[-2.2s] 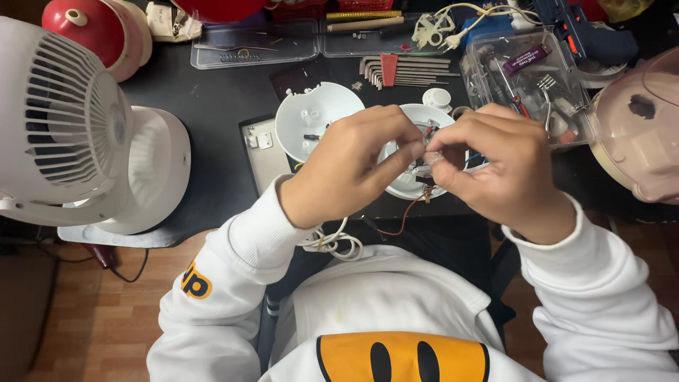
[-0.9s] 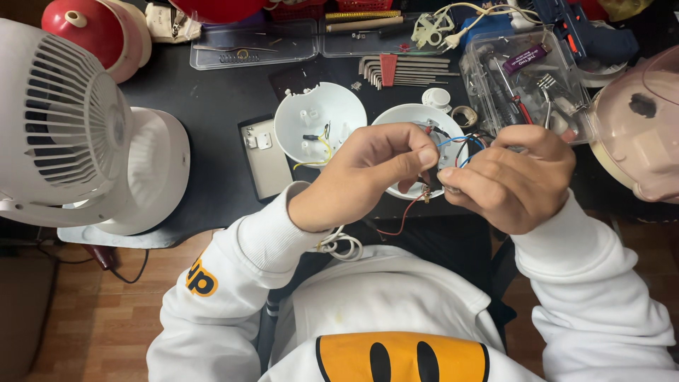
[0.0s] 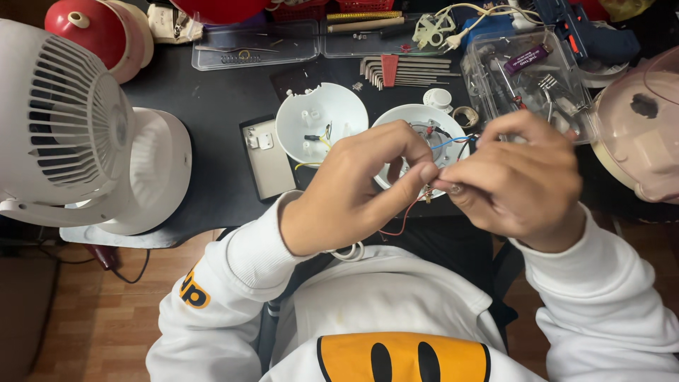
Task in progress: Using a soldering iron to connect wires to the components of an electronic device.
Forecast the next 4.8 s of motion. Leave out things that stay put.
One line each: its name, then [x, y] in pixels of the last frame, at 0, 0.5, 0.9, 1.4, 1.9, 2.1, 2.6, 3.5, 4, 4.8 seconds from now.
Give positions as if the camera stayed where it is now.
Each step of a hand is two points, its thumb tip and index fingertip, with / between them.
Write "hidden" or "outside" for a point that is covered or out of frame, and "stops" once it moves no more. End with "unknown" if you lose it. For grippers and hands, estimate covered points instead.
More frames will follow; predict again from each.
left hand: [429, 168]/[424, 177] [435, 164]/[435, 179] [439, 166]/[434, 182] [439, 157]/[439, 171] [434, 167]/[428, 164] [436, 167]/[427, 164] [438, 171]/[426, 164] [420, 164]/[416, 161] [417, 149]/[410, 144] [433, 164]/[427, 163]
right hand: [442, 184]/[446, 172] [442, 181]/[451, 179] [443, 186]/[454, 184] [457, 175]/[463, 170] [460, 161]/[473, 165] [459, 169]/[461, 163] [446, 165]/[453, 164] [427, 161]/[443, 162] [430, 140]/[431, 140] [446, 154]/[452, 162]

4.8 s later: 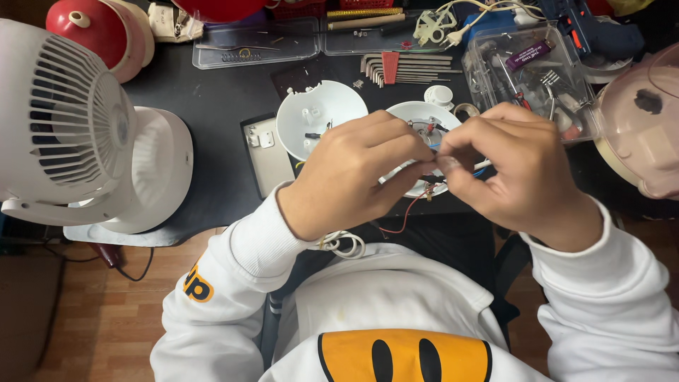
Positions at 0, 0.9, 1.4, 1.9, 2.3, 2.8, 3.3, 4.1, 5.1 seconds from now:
short black strip of insulating tape: hidden [494, 205] [545, 129] [521, 145] [472, 136] [469, 132] [467, 137] stops
left hand: [431, 162]/[425, 161] [447, 228]/[446, 222] [436, 326]/[441, 297] [423, 162]/[423, 159] [328, 72]/[335, 53] [236, 78]/[246, 62] [243, 80]/[251, 68] [254, 85]/[258, 66] [267, 98]/[270, 84]
right hand: [445, 152]/[451, 159] [468, 203]/[481, 229] [557, 104]/[535, 123] [557, 118]/[540, 120] [501, 113]/[499, 111] [493, 110]/[494, 105] [491, 116]/[490, 110] stops

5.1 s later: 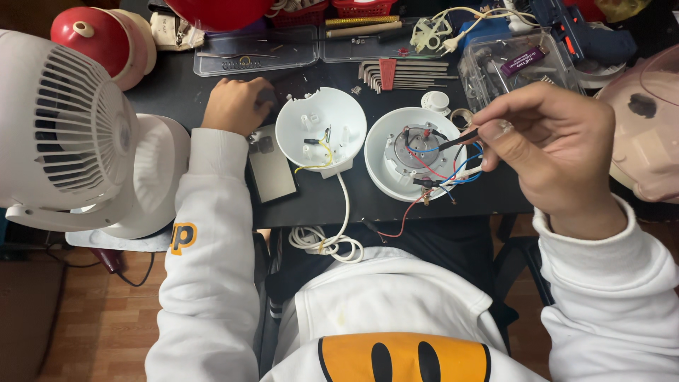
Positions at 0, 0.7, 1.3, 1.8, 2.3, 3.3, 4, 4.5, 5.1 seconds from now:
short black strip of insulating tape: [459, 140] [456, 141] [460, 142] [462, 140] [462, 140] [432, 140] [413, 147] [409, 149] [411, 141]
left hand: [266, 103]/[270, 90] [269, 111]/[271, 90] [266, 105]/[269, 89] [343, 166]/[343, 149] [386, 239]/[372, 251] [327, 116]/[328, 116] [326, 131]/[327, 135] [319, 137]/[325, 139] [331, 133]/[338, 132]
right hand: [482, 122]/[483, 116] [478, 123]/[479, 117] [481, 123]/[483, 119] [483, 120]/[487, 115] [485, 121]/[488, 116] [450, 124]/[449, 121] [428, 133]/[425, 130] [429, 135]/[422, 133] [425, 131]/[423, 126]

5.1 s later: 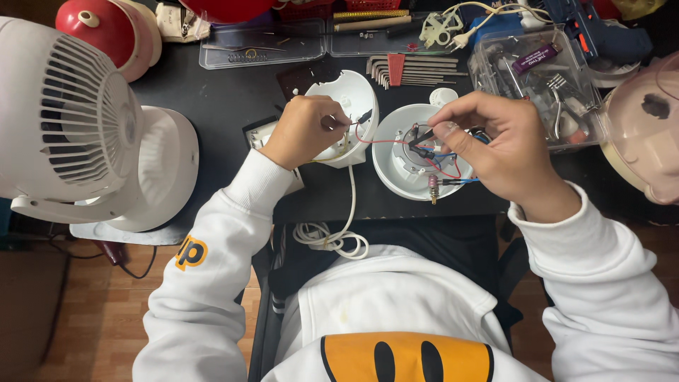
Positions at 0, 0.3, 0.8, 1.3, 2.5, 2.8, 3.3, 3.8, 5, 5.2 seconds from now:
white plastic housing shell with yellow wire and power cord: [338, 119] [337, 120] [338, 120] [338, 121] [333, 121] [332, 121] [332, 123] [334, 122] [324, 111] [336, 113]
left hand: [339, 127]/[346, 127] [348, 134]/[346, 127] [347, 128]/[350, 124] [344, 123]/[352, 122] [344, 126]/[350, 128] [347, 125]/[344, 131] [347, 131]/[346, 133] [341, 131]/[345, 134] [335, 120]/[346, 112] [347, 127]/[356, 121]

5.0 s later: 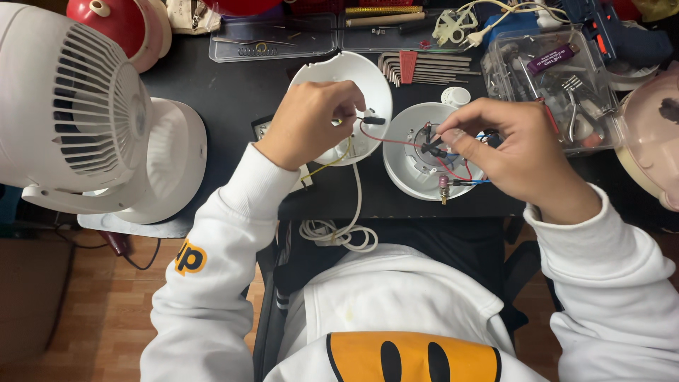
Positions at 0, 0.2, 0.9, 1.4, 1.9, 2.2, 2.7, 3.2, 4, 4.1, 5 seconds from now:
white plastic housing shell with yellow wire and power cord: [341, 108] [355, 110] [380, 121] [416, 154] [425, 138] [425, 138] [428, 135] [427, 137] [425, 139] [424, 139] [414, 136]
short black strip of insulating tape: [432, 145] [434, 145] hidden hidden hidden hidden hidden hidden hidden hidden [453, 179]
left hand: [346, 118]/[357, 109] [358, 125]/[368, 119] [375, 131]/[381, 128] [405, 168]/[411, 165] [418, 151]/[425, 149] [413, 151]/[422, 148] [406, 145]/[404, 153] [403, 165]/[391, 167] [382, 148]/[397, 136] [383, 146]/[406, 128] [395, 127]/[389, 91]
right hand: [447, 134]/[442, 131] [446, 133]/[443, 133] [430, 199]/[427, 192] [460, 244]/[460, 235] [468, 192]/[467, 191] [469, 184]/[468, 183] [470, 183]/[470, 183] [464, 183]/[466, 184] [462, 183]/[468, 183] [463, 183]/[469, 183] [453, 160]/[453, 159]

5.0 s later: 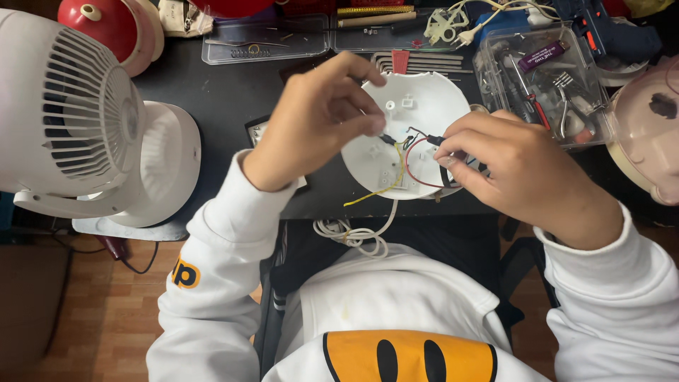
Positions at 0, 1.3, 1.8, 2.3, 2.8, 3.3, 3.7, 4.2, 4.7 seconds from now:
left hand: [385, 126]/[377, 90] [238, 94]/[248, 80] [243, 38]/[243, 35] [390, 124]/[394, 109] [405, 147]/[386, 145] [406, 140]/[392, 147] [404, 138]/[391, 144] stops

